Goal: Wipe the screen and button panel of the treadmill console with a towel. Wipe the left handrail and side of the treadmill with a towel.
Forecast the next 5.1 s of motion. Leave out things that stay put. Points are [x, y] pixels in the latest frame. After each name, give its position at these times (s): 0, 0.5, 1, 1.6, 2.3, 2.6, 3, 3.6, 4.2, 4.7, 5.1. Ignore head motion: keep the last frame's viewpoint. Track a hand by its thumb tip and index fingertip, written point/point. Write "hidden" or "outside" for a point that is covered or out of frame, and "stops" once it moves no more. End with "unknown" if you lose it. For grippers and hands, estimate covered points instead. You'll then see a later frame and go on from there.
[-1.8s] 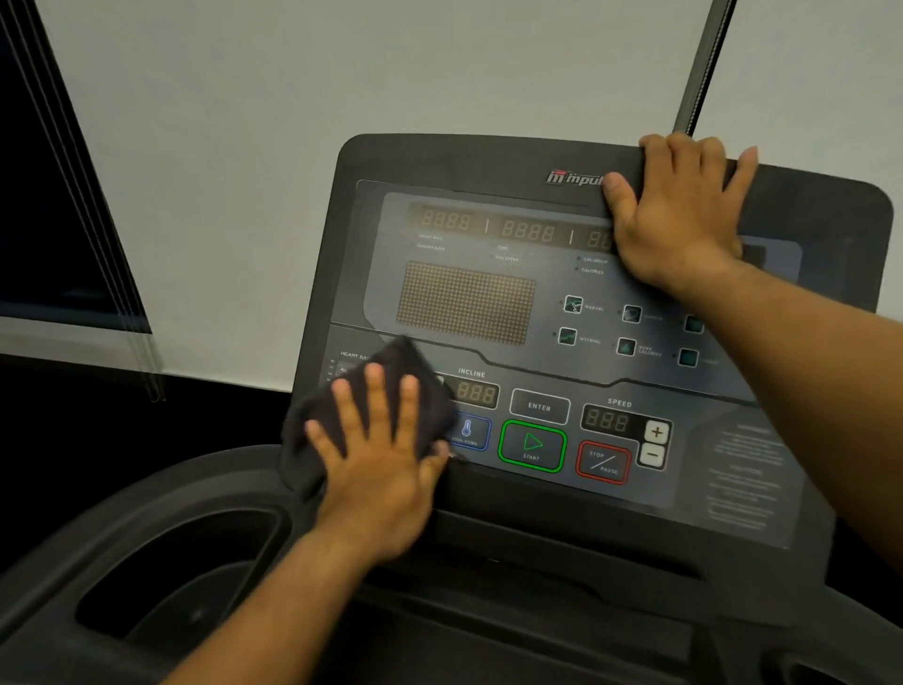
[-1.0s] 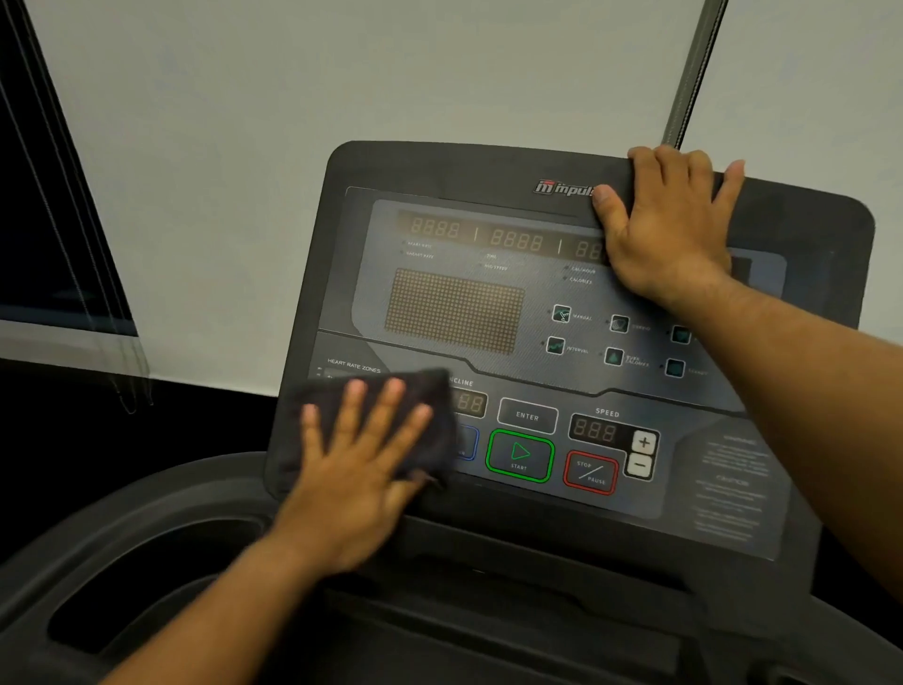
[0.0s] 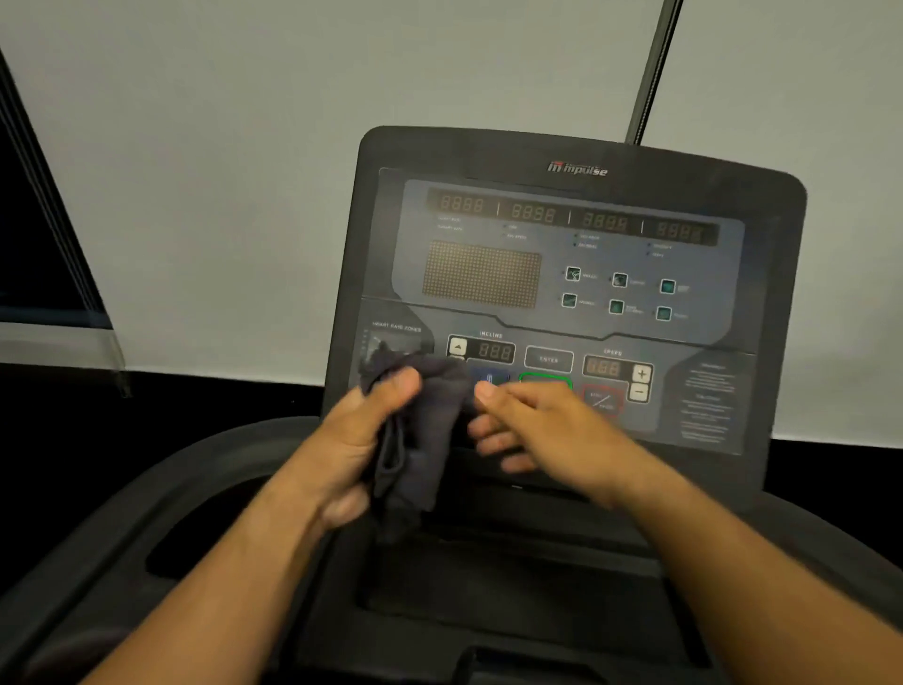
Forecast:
dark gray towel: [420, 431] [598, 570] outside outside outside outside outside outside outside outside outside
left hand: [435, 376]/[454, 376] [569, 526]/[587, 514] outside outside/[375, 674] outside outside outside outside outside outside outside
right hand: [474, 385]/[463, 413] [629, 515]/[598, 492] outside outside outside outside/[517, 683] outside outside outside outside outside

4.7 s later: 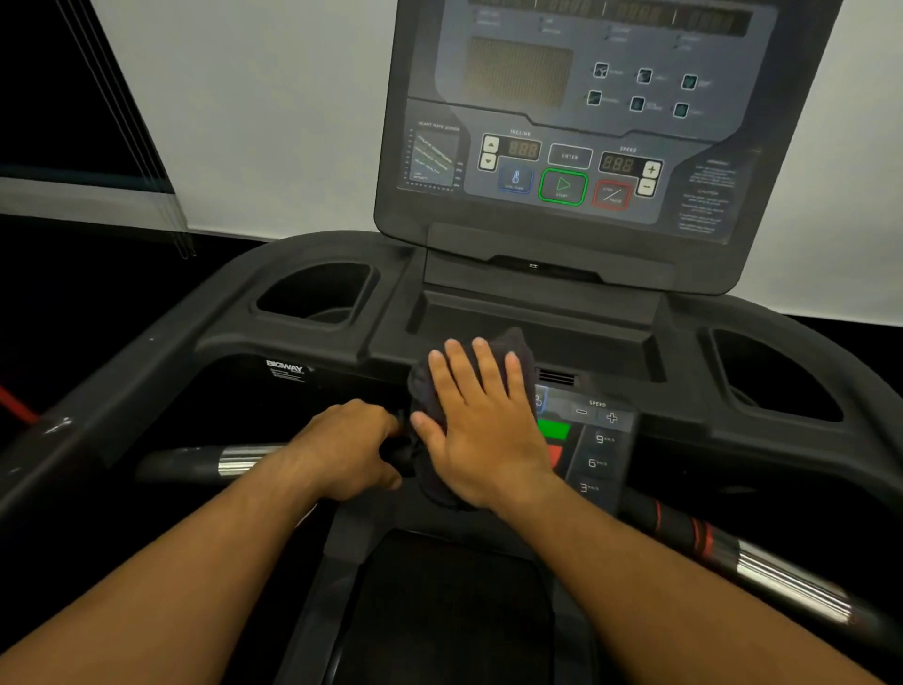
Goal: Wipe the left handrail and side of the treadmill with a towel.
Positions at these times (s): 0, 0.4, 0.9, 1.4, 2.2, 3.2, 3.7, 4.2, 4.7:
dark gray towel: [468, 410] [558, 429] [466, 420] [549, 433] [487, 372] [543, 393] [514, 384] [425, 391] [341, 450]
left hand: [401, 479]/[400, 448] [403, 481]/[406, 447] [401, 482]/[398, 451] [402, 482]/[408, 437] [402, 481]/[406, 431] [405, 477]/[410, 435] [407, 475]/[407, 447] [290, 427]/[307, 380] [208, 454]/[230, 403]
right hand: [416, 412]/[435, 351] [517, 492]/[515, 428] [422, 465]/[422, 404] [524, 417]/[532, 359] [489, 327]/[512, 337] [557, 359]/[583, 372] [509, 341]/[524, 352] [388, 411]/[409, 407] [326, 408]/[343, 418]

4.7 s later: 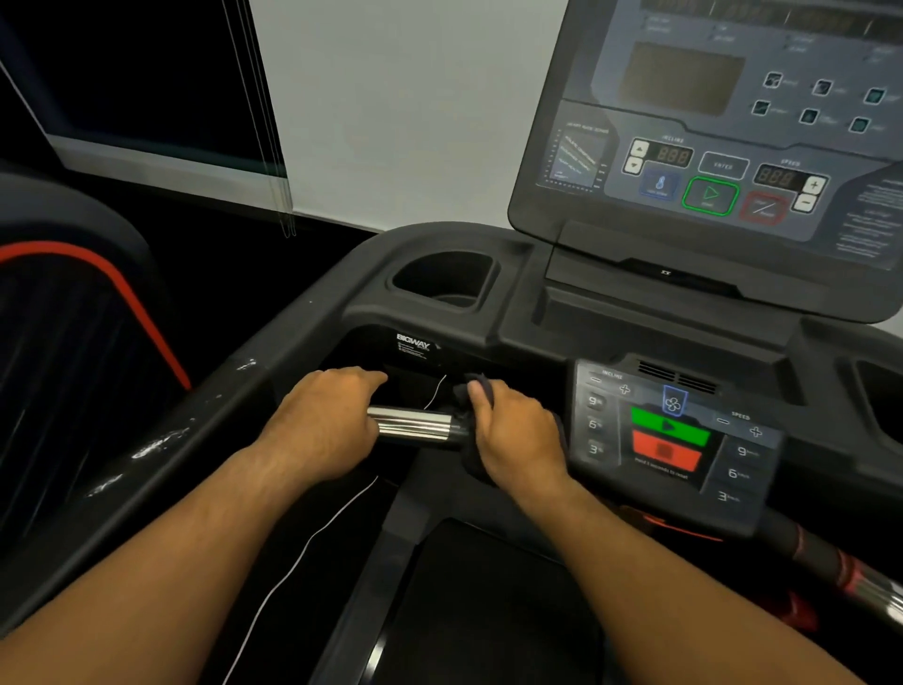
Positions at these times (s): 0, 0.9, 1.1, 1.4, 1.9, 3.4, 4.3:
dark gray towel: [480, 424] [463, 435] [481, 433] [450, 428] [436, 426] [363, 425] [451, 439]
left hand: [373, 407]/[388, 366] [398, 447]/[400, 375] [396, 452]/[403, 375] [402, 452]/[405, 384] [376, 432]/[377, 356] [305, 348]/[292, 313] [304, 349]/[290, 313]
right hand: [475, 382]/[479, 395] [476, 459]/[468, 413] [452, 502]/[460, 404] [458, 457]/[465, 418] [443, 450]/[442, 408] [358, 451]/[372, 419] [446, 468]/[461, 445]

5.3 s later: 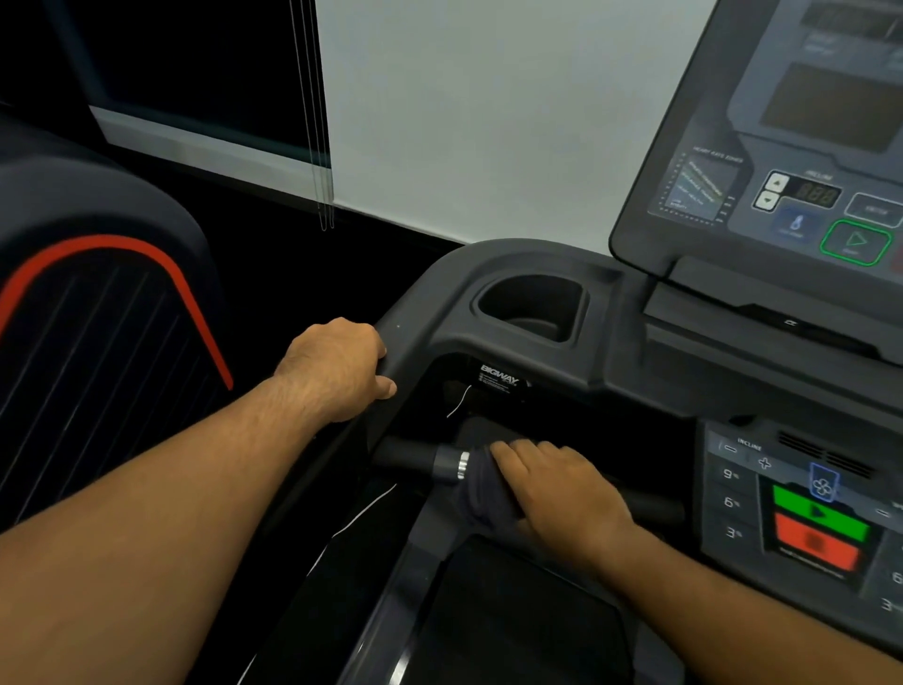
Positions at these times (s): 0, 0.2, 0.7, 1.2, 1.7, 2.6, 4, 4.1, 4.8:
dark gray towel: [494, 487] [493, 478] [398, 463] [536, 494] [482, 422] [465, 345] [440, 336] [437, 336] [417, 340]
left hand: [398, 381]/[377, 346] [398, 379]/[378, 344] [399, 377]/[383, 337] [397, 381]/[381, 345] [381, 372]/[371, 329] [413, 296]/[429, 348] [466, 302]/[406, 277] [465, 301]/[407, 281] [440, 323]/[385, 301]
right hand: [499, 508]/[489, 445] [487, 519]/[503, 479] [410, 469]/[412, 434] [540, 490]/[525, 436] [463, 356]/[455, 381] [494, 305]/[481, 279] [473, 352]/[496, 311] [471, 350]/[497, 316] [470, 346]/[500, 316]

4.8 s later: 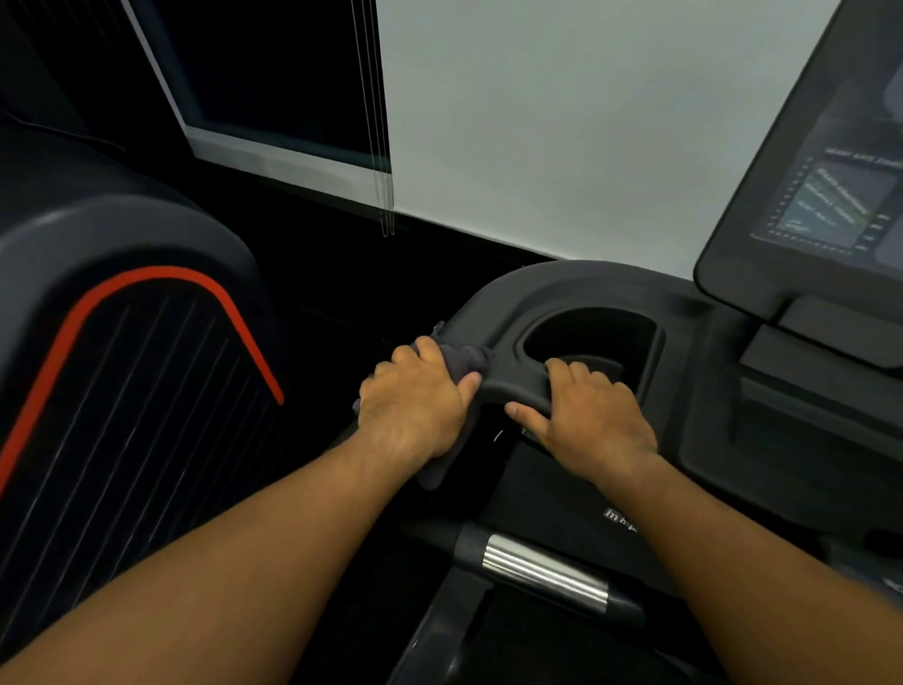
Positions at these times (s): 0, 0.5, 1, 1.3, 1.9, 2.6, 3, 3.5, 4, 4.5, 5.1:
dark gray towel: [449, 388] [405, 405] [380, 385] [376, 401] [362, 418] [353, 440] [354, 445] [344, 452] [346, 459] [353, 480] [341, 484]
left hand: [475, 371]/[416, 341] [416, 354]/[414, 377] [365, 307]/[388, 354] [324, 433]/[315, 455] [344, 568]/[310, 499] [340, 556]/[313, 503] [340, 558]/[313, 502] [335, 556]/[309, 499] [333, 564]/[308, 495] [332, 564]/[307, 523] [280, 593]/[278, 479]
right hand: [508, 399]/[550, 359] [510, 399]/[547, 353] [361, 493]/[360, 426] [352, 441]/[397, 441] [380, 450]/[376, 413] [349, 454]/[364, 437] [354, 465]/[371, 452] [338, 471]/[355, 453] [350, 502]/[348, 455] [306, 442]/[317, 437] [300, 448]/[308, 443]

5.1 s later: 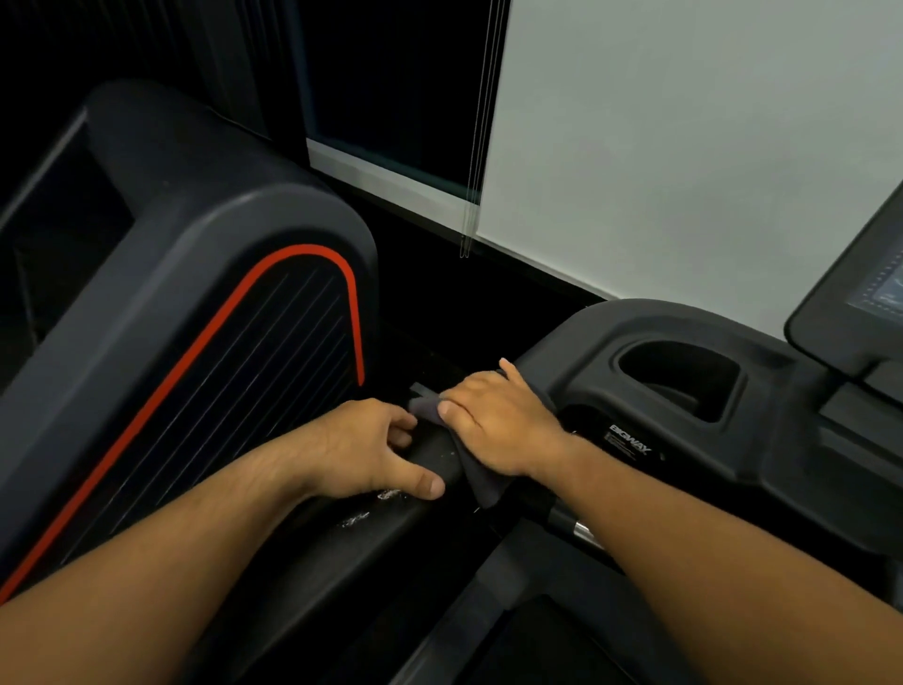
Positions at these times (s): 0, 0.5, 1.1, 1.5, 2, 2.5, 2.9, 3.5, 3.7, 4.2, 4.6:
dark gray towel: [466, 438] [472, 453] [465, 459] [435, 448] [457, 462] [454, 472] [443, 465] [416, 494] [397, 482] [383, 498] [375, 513]
left hand: [443, 494]/[421, 421] [414, 537]/[409, 481] [384, 454]/[397, 479] [380, 566]/[370, 503] [387, 572]/[376, 502] [386, 586]/[376, 492] [356, 640]/[356, 531] [345, 630]/[347, 540] [338, 640]/[329, 556] [337, 639]/[323, 558] [324, 646]/[303, 566]
right hand: [445, 400]/[438, 402] [418, 408]/[421, 434] [404, 413]/[415, 443] [416, 472]/[417, 412] [402, 430]/[396, 445] [382, 439]/[389, 466] [404, 512]/[383, 450] [374, 458]/[366, 452] [380, 514]/[377, 467] [341, 450]/[364, 464] [325, 474]/[346, 492]

